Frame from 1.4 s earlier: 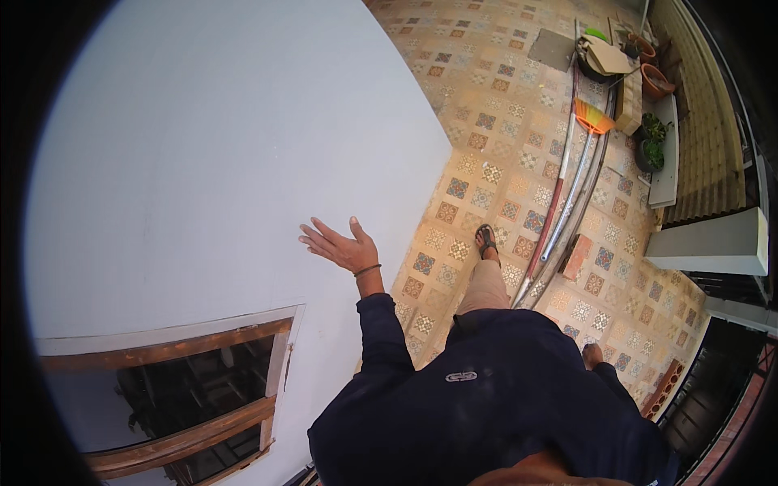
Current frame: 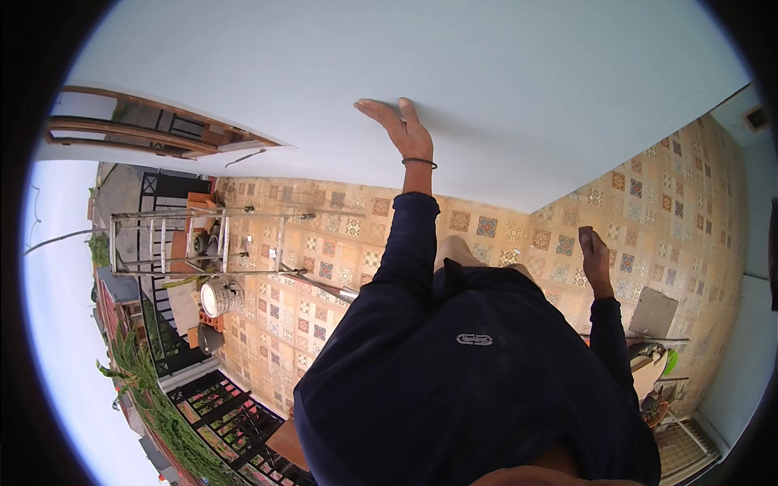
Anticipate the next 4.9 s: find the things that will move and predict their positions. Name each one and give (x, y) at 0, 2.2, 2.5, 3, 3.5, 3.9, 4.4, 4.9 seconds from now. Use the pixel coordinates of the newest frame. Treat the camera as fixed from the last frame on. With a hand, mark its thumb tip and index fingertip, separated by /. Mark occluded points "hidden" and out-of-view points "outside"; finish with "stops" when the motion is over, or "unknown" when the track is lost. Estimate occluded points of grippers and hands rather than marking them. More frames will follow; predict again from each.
reddish-brown sandpaper piece: (586, 236) (338, 127) (421, 103) (362, 73) (250, 123) (296, 137) (305, 145) (303, 146)
left hand: (401, 101)/(363, 101) (344, 118)/(353, 117) (423, 92)/(377, 99) (374, 69)/(334, 73) (248, 115)/(239, 121) (285, 128)/(291, 137) (292, 136)/(303, 139) (293, 139)/(303, 137)
right hand: (583, 235)/(583, 230) (591, 56)/(584, 38) (598, 45)/(588, 31) (402, 10)/outside (357, 12)/outside (354, 9)/outside stops

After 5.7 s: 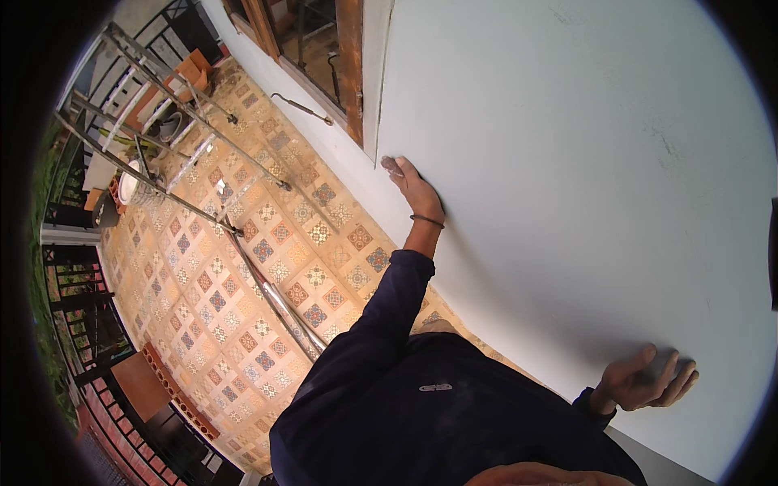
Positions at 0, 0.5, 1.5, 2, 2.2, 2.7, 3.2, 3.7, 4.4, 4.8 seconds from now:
reddish-brown sandpaper piece: (393, 168) (592, 33) (544, 279) (511, 271) (526, 294) (597, 381) (627, 373) (580, 357) hidden hidden
left hand: (397, 158)/(385, 156) (647, 77)/outside (549, 284)/(543, 236) (522, 274)/(486, 240) (541, 306)/(522, 264) (597, 379)/(603, 361) (631, 372)/(631, 355) (596, 361)/(606, 337) (589, 351)/(588, 323) (589, 353)/(569, 320)
right hand: (657, 346)/(676, 351) (647, 341)/(662, 337) (674, 403)/(687, 411) (674, 418)/(690, 425) (674, 416)/(690, 424) (673, 454)/(679, 461) (678, 431)/(686, 436) (684, 442)/(693, 435) (685, 443)/(679, 443) (681, 443)/(681, 438)

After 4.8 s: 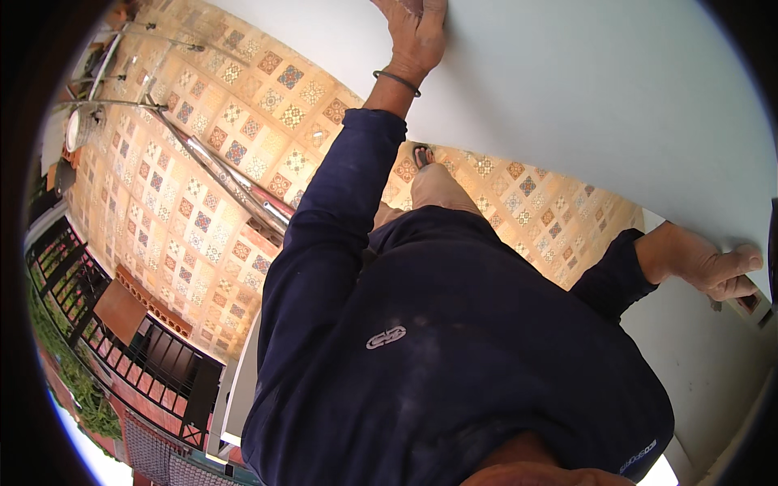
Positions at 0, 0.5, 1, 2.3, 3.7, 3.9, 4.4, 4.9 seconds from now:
reddish-brown sandpaper piece: hidden (502, 109) (541, 112) (633, 184) (583, 159) (572, 162) (556, 184) (525, 194)
left hand: outside (530, 116)/(481, 73) (558, 137)/(546, 105) (677, 182)/(631, 103) (583, 158)/(573, 155) (566, 162)/(554, 157) (538, 209)/(537, 170) (540, 177)/(510, 175)
right hand: (750, 252)/(740, 252) (641, 196)/(709, 207) (564, 130)/(605, 115) (532, 206)/(531, 204) (600, 154)/(574, 153) (582, 166)/(568, 159) (563, 175)/(553, 176) (603, 139)/(600, 124)

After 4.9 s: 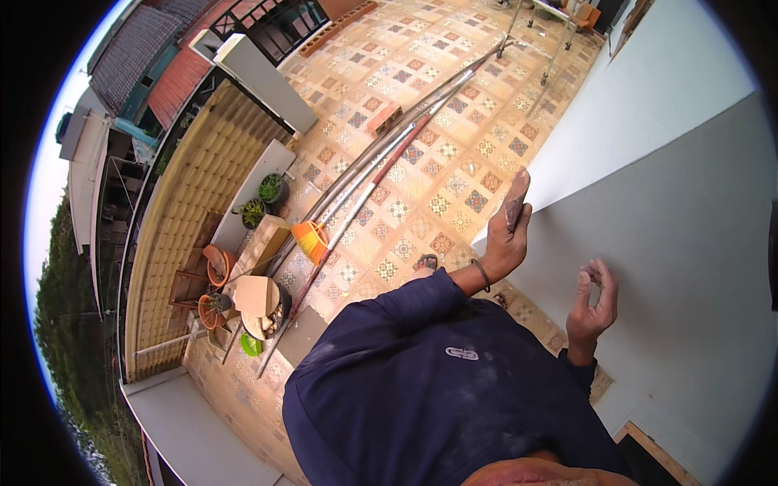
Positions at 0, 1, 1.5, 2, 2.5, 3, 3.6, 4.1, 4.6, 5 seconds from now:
reddish-brown sandpaper piece: (514, 207) (597, 195) (577, 202) (556, 194) (584, 186) (570, 189) (554, 180) (561, 184) (636, 149) (585, 182)
left hand: (534, 211)/(529, 180) (617, 224)/(574, 181) (594, 224)/(558, 191) (568, 206)/(533, 179) (594, 203)/(550, 165) (593, 192)/(548, 149) (571, 182)/(554, 151) (576, 190)/(555, 153) (626, 156)/(644, 112) (586, 197)/(596, 155)
right hand: (586, 275)/(597, 262) (716, 337)/(741, 347) (716, 338)/(739, 345) (715, 338)/(737, 341) (716, 337)/(734, 337) (715, 342)/(730, 339) (714, 342)/(727, 336) (716, 340)/(728, 335) (721, 336)/(732, 338) (724, 329)/(737, 340)

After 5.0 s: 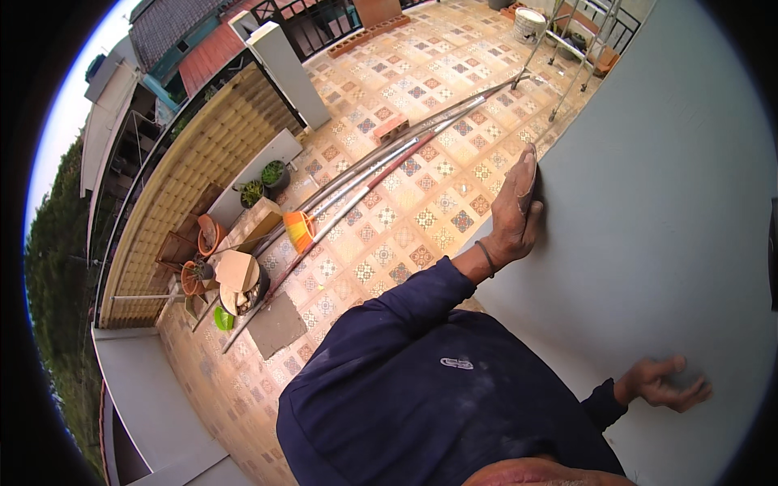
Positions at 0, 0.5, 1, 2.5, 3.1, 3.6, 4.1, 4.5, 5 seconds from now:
reddish-brown sandpaper piece: (529, 180) (507, 202) (513, 205) (393, 315) (358, 360) (258, 402) (228, 416) (192, 431) (178, 423)
left hand: (533, 198)/(537, 152) (505, 211)/(514, 195) (498, 214)/(510, 214) (390, 309)/(388, 309) (351, 367)/(352, 354) (293, 435)/(299, 437) (321, 454)/(323, 455) (289, 455)/(293, 455) (263, 460)/(266, 460)
right hand: (688, 357)/(704, 371) (689, 352)/(705, 374) (692, 345)/(710, 374) (661, 324)/(691, 333) (358, 365)/(357, 361) (245, 397)/(250, 394) (220, 412)/(224, 410) (189, 429)/(190, 428) (174, 421)/(176, 418)

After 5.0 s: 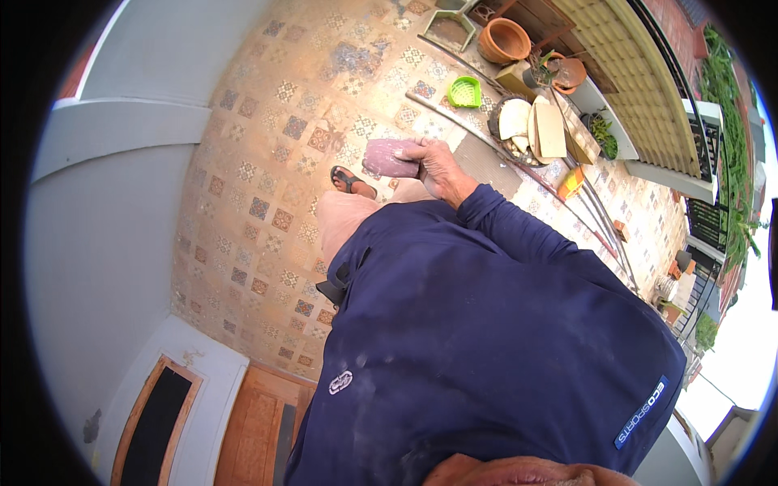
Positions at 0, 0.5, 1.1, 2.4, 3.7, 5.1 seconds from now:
reddish-brown sandpaper piece: (390, 158) (332, 61) outside hidden hidden hidden
left hand: (344, 271)/(340, 271) (220, 153)/(219, 152) (151, 58)/(136, 59) (127, 25)/(117, 28) unknown
right hand: (399, 152)/(398, 144) (340, 54)/(337, 48) outside unknown

